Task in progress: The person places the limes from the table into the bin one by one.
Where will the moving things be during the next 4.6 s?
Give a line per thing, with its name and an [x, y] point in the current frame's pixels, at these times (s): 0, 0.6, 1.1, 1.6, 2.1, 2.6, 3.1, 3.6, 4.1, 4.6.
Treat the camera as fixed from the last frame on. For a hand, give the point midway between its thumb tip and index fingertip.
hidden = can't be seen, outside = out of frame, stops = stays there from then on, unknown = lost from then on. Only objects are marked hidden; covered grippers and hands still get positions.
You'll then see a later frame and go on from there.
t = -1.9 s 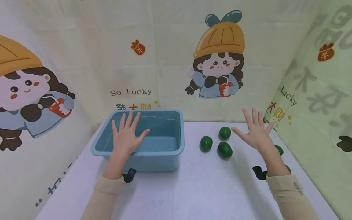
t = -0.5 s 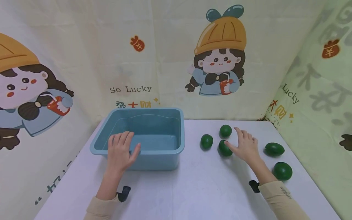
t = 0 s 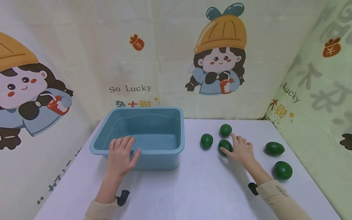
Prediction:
green lime: [225, 147] [225, 147] [225, 147] [225, 147] [225, 147] [225, 146] [226, 146] [226, 143] [226, 139] [221, 134]
left hand: [135, 145] [134, 149] [133, 150] stops

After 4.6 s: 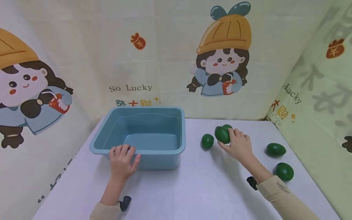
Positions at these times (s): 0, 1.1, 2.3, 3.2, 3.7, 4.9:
green lime: [223, 135] [215, 127] [203, 123] [192, 121] [187, 123] [174, 129]
right hand: [225, 138] [217, 130] [205, 125] [193, 124] [187, 126] [174, 131]

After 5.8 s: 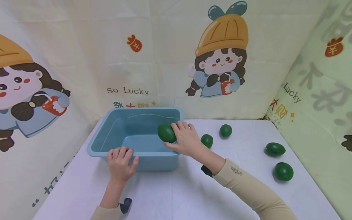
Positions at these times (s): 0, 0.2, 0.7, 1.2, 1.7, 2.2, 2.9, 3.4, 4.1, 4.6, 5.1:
green lime: [167, 133] [167, 134] [166, 148] stops
right hand: [168, 136] [168, 136] [168, 133] [170, 132] [176, 127] [186, 126] [195, 130] [199, 133] [204, 136] [205, 138] [206, 139]

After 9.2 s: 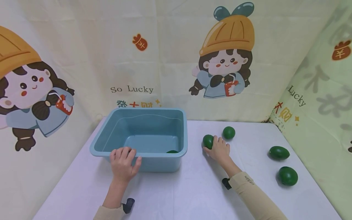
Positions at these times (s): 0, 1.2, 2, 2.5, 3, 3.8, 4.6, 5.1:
green lime: [208, 142] [208, 140] [208, 139] [208, 136] [208, 135] [207, 132] [206, 128] [203, 127]
right hand: [210, 144] [210, 143] [210, 142] [209, 139] [209, 138] [208, 135] [208, 131] [205, 129]

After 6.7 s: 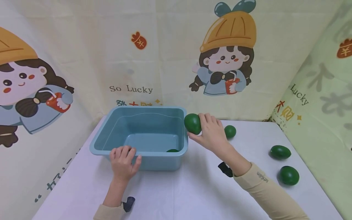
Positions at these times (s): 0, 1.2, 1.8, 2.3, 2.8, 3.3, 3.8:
green lime: [193, 124] [184, 131] [178, 132] [176, 132] [175, 133] [151, 143] [151, 143]
right hand: [194, 126] [183, 130] [178, 131] [177, 132] [176, 132] [178, 131] [181, 130]

